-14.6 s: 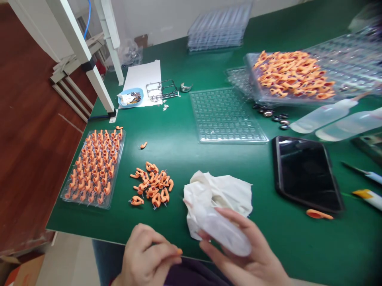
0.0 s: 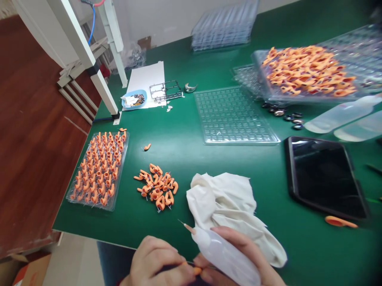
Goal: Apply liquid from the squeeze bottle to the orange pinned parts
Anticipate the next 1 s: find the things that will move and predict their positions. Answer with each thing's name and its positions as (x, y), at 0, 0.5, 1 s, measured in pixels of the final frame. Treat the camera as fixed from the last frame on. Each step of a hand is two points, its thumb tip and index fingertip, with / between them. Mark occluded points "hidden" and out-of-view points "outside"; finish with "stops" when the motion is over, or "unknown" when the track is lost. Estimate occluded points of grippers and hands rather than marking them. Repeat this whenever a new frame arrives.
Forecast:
orange pinned part: (197, 271) outside (187, 252)
left hand: (192, 276)/(192, 271) outside (180, 258)/(190, 257)

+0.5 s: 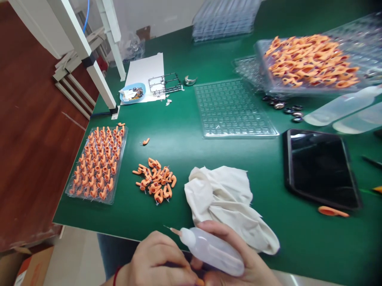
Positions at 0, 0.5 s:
orange pinned part: (199, 281) (183, 242)
left hand: outside/(200, 280) (176, 247)/(186, 246)

